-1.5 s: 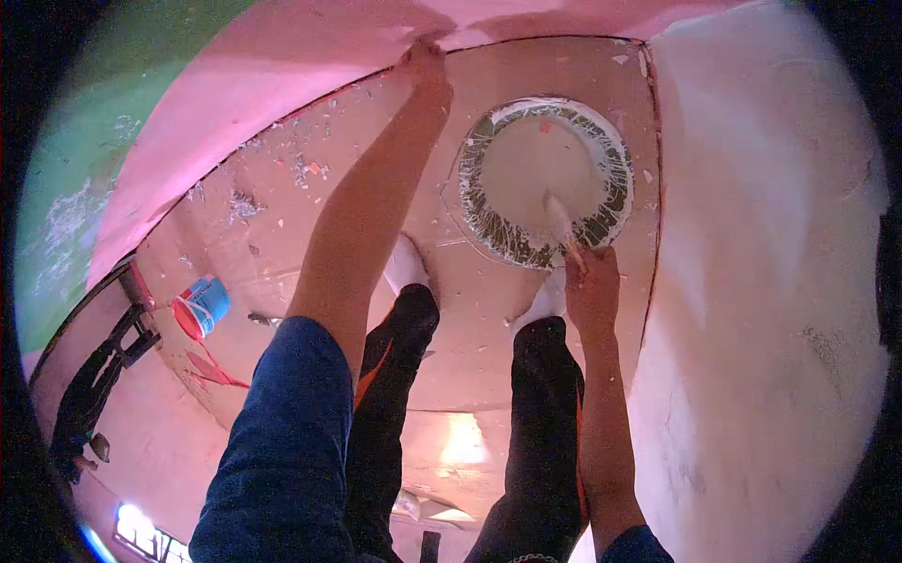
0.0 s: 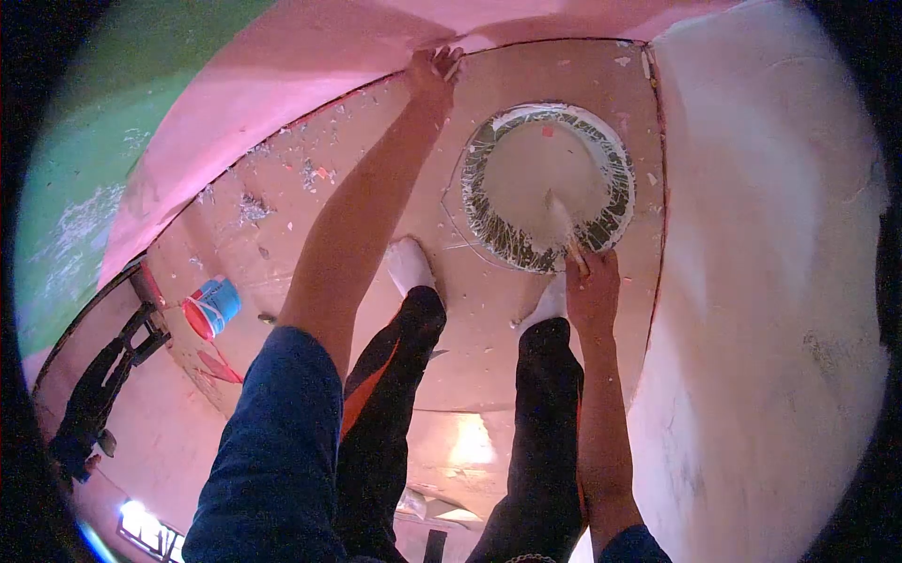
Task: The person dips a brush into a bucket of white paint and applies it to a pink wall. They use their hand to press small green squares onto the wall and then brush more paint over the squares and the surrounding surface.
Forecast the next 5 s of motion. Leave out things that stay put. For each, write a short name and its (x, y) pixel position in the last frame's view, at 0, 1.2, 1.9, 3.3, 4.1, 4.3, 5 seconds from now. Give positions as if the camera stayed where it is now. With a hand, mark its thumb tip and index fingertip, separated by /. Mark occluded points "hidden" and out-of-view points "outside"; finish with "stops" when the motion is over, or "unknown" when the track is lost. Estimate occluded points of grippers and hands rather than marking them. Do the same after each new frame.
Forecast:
wide paintbrush: (567, 229) (565, 228) (564, 226) (569, 223) (592, 252) (592, 256) hidden
small dark sandpaper piece: (445, 58) (442, 67) (438, 54) (326, 365) hidden hidden hidden
left hand: (429, 48)/(436, 48) (423, 56)/(426, 51) (433, 43)/(440, 45) (331, 328)/(326, 316) (474, 260)/(464, 207) (465, 267)/(456, 209) unknown
right hand: (572, 259)/(580, 244) (572, 259)/(580, 244) (572, 262)/(580, 245) (577, 256)/(582, 230) (593, 300)/(603, 283) (594, 307)/(605, 288) unknown

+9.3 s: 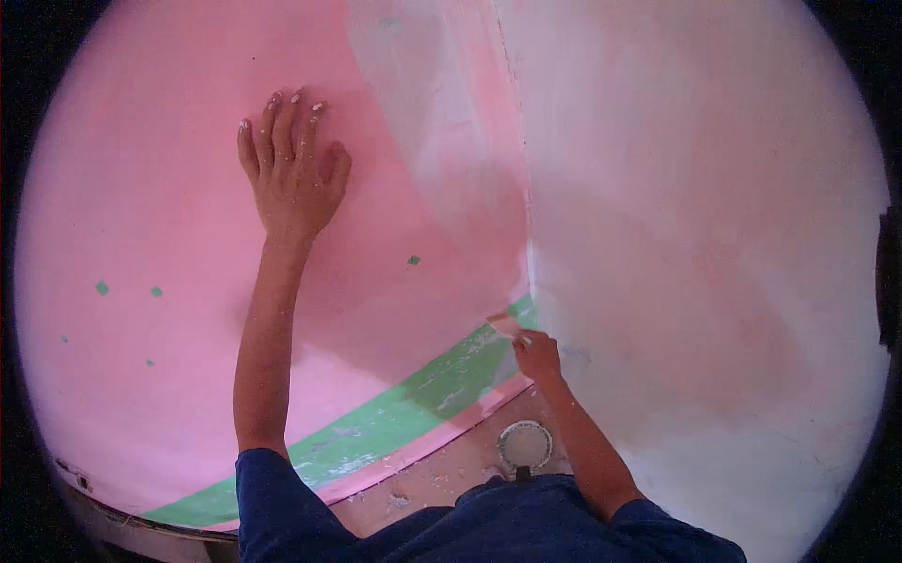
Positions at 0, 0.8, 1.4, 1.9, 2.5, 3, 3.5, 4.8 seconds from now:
wide paintbrush: (507, 328) (555, 423) (539, 448) (543, 444) (541, 331) (542, 277) (534, 241) (527, 344)
left hand: (333, 145)/(318, 107) (489, 439)/(482, 425) (514, 473)/(511, 472) (509, 469)/(507, 466) (508, 395)/(508, 389) (499, 382)/(500, 376) (496, 371)/(496, 365) (489, 420)/(489, 414)
right hand: (504, 330)/(513, 315) (559, 426)/(565, 431) (541, 456)/(543, 455) (548, 455)/(552, 451) (546, 341)/(545, 350) (552, 303)/(553, 314) (549, 270)/(547, 289) (534, 351)/(535, 359)

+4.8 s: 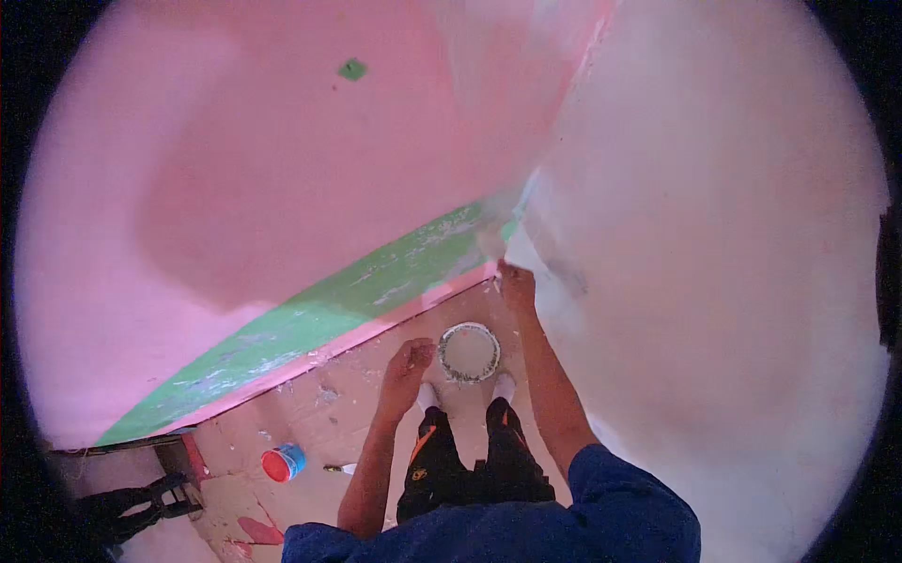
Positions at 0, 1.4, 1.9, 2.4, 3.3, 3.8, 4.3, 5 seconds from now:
wide paintbrush: (493, 246) (478, 361) (506, 240) (525, 227) (486, 332) (472, 359) (485, 373) (506, 258)
left hand: (427, 355)/(428, 345) (444, 383)/(441, 379) (452, 319)/(454, 313) (463, 325)/(464, 319) (452, 350)/(449, 343) (449, 383)/(441, 370) (449, 369)/(447, 365) (446, 338)/(446, 335)
right hand: (501, 258)/(499, 269) (482, 372)/(484, 371) (507, 267)/(502, 272) (525, 252)/(518, 256) (487, 338)/(491, 342) (472, 365)/(475, 365) (490, 387)/(492, 381) (505, 283)/(504, 284)

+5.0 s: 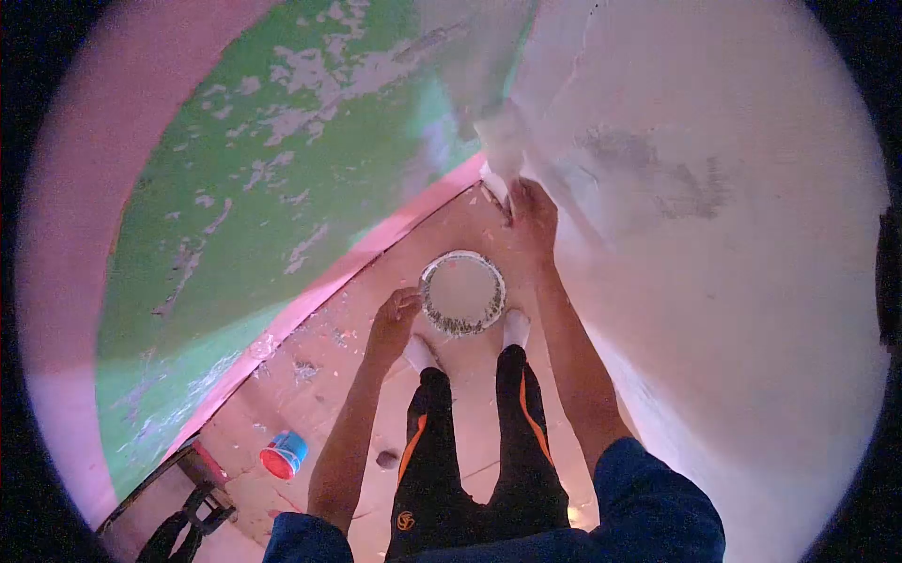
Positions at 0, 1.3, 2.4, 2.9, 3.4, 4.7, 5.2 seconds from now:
wide paintbrush: (502, 149) (472, 183) (446, 162) (463, 280) (469, 297) (448, 199) (435, 190)
left hand: (419, 303)/(419, 295) (446, 292)/(447, 280) (393, 314)/(394, 299) (406, 318)/(406, 307) (433, 343)/(432, 336) (417, 289)/(417, 278) (400, 298)/(401, 286)
right hand: (506, 193)/(505, 195) (484, 186)/(486, 198) (465, 193)/(467, 216) (468, 292)/(473, 292) (476, 314)/(478, 307) (455, 208)/(461, 222) (442, 204)/(448, 222)

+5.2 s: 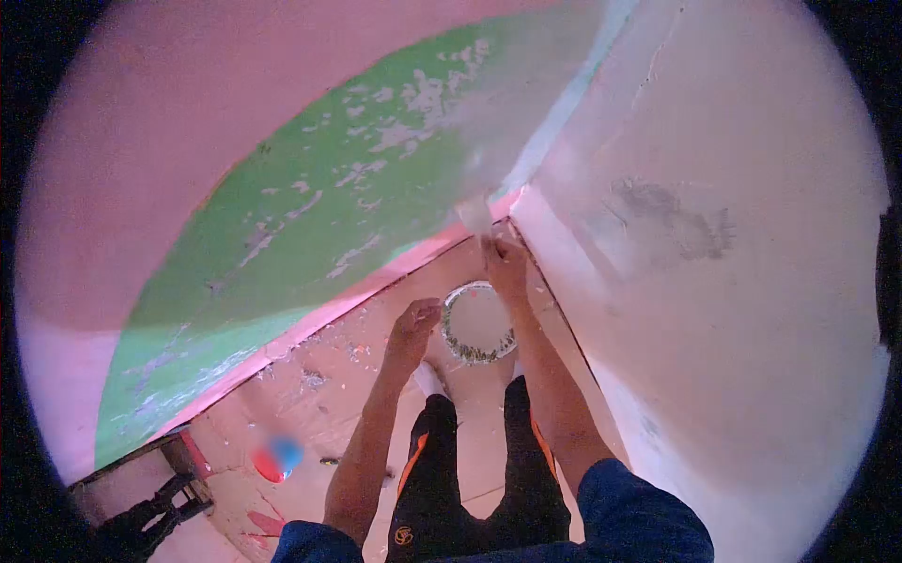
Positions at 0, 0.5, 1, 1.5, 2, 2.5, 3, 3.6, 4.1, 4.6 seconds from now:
wide paintbrush: (478, 220) (464, 227) (478, 323) (497, 334) (513, 238) (515, 237) (516, 209) (500, 247) (479, 324) (493, 322)
left hand: (436, 314)/(437, 304) (427, 336)/(429, 325) (461, 375)/(459, 369) (445, 358)/(444, 353) (479, 278)/(478, 277) (476, 288)/(476, 286) (493, 300)/(492, 295) (474, 304)/(474, 300) (462, 342)/(446, 328) (462, 347)/(448, 331)
right hand: (484, 233)/(486, 251) (477, 250)/(481, 268) (484, 330)/(488, 327) (507, 340)/(512, 344) (518, 253)/(518, 264) (521, 244)/(518, 253) (523, 220)/(517, 234) (509, 245)/(509, 252) (487, 332)/(489, 333) (508, 334)/(511, 341)

